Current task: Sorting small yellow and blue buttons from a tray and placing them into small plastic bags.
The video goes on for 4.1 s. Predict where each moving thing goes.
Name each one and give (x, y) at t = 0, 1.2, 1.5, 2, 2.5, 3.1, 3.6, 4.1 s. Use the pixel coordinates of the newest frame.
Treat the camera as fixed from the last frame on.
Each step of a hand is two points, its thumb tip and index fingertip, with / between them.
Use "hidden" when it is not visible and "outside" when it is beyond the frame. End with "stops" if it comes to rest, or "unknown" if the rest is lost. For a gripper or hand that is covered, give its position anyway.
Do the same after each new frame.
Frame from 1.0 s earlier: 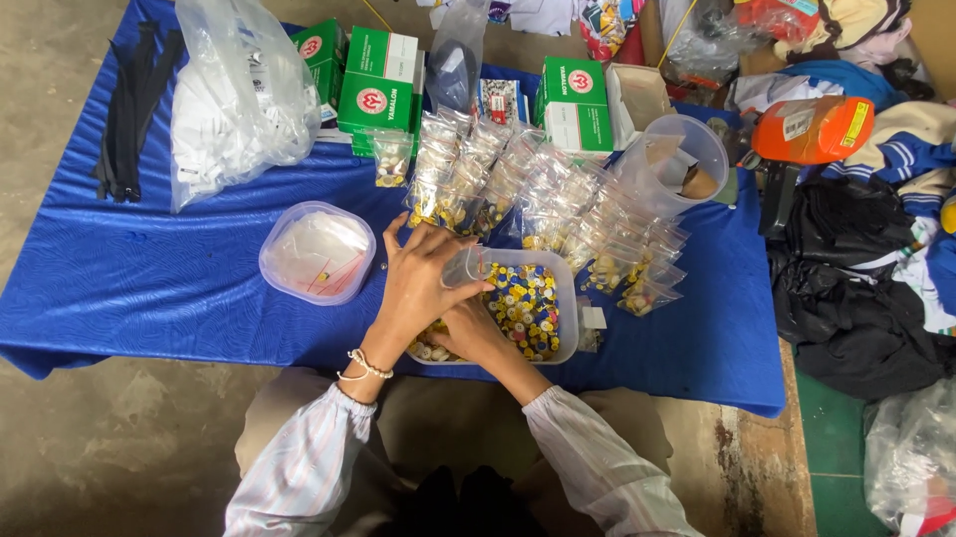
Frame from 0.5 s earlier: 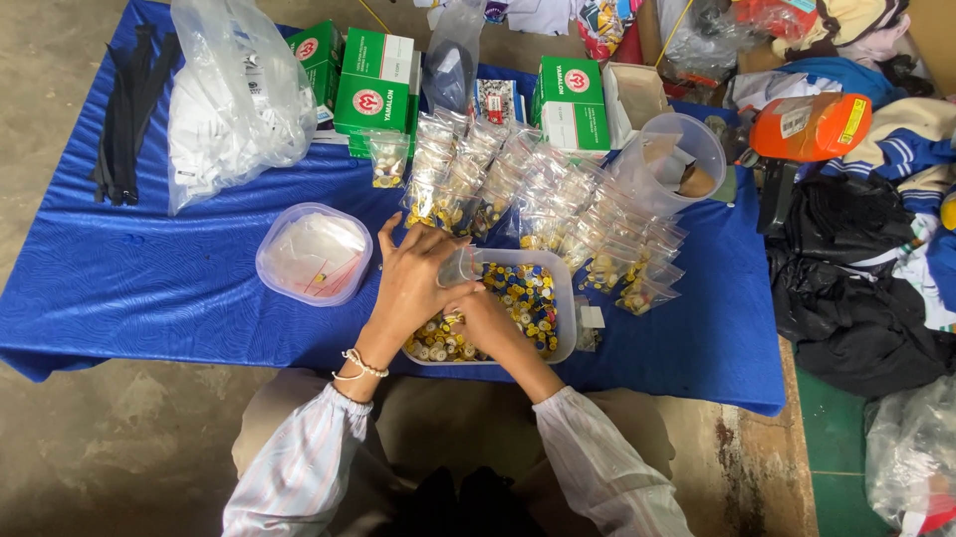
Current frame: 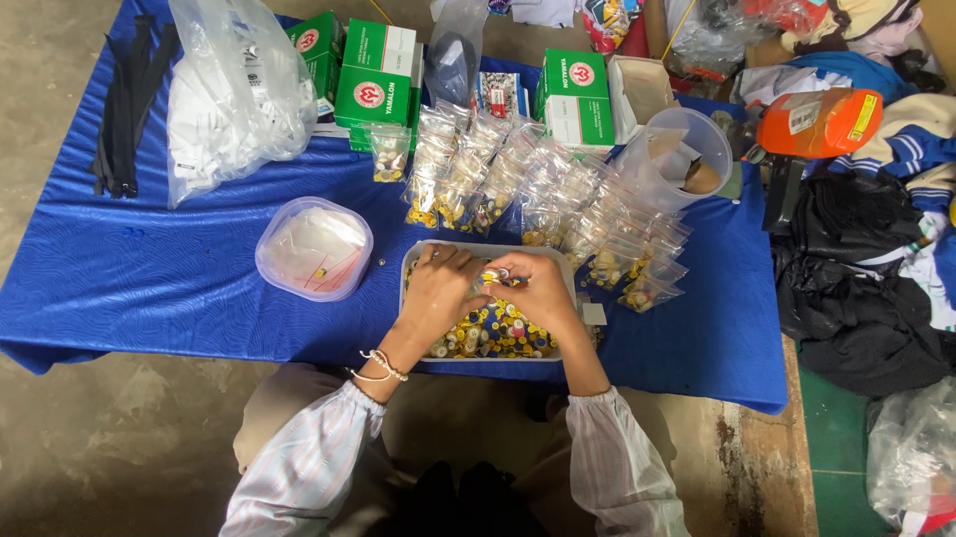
small clear zip bag: (484, 280) (488, 286) (488, 280) (488, 273) (477, 264) (452, 230) (458, 257) (485, 274)
handful of small buttons: (497, 276) (519, 280) (518, 276) (518, 273) (500, 270) hidden hidden hidden
handful of small buttons: hidden hidden hidden hidden hidden hidden (502, 287) (514, 267)
left hand: (485, 298)/(480, 269) (492, 297)/(492, 273) (492, 295)/(488, 270) (494, 292)/(494, 241) (477, 273)/(473, 252) (469, 254)/(448, 202) (465, 277)/(462, 234) (493, 296)/(487, 262)
right hand: (489, 286)/(488, 263) (496, 283)/(497, 274) (496, 276)/(497, 264) (495, 269)/(496, 262) (488, 280)/(494, 281) (424, 338)/(425, 296) (482, 295)/(478, 283) (503, 270)/(499, 250)

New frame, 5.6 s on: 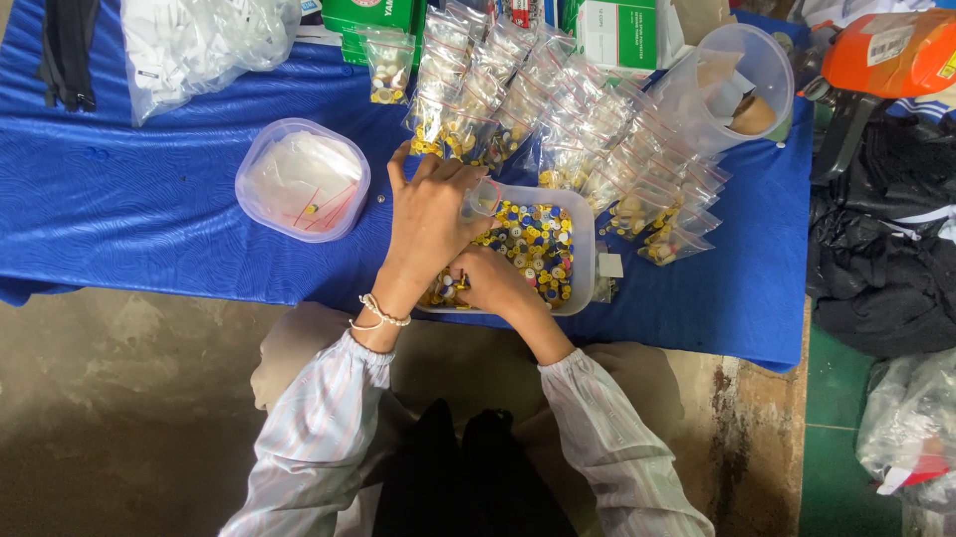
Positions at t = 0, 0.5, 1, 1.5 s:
small clear zip bag: (482, 200) (491, 210) (506, 220) (504, 213)
handful of small buttons: (460, 280) (535, 226) (537, 216) hidden
left hand: (491, 226)/(481, 177) (490, 235)/(487, 191) (508, 242)/(496, 205) (505, 239)/(500, 197)
right hand: (457, 291)/(456, 279) (518, 232)/(515, 216) (523, 208)/(514, 197) (519, 213)/(514, 199)

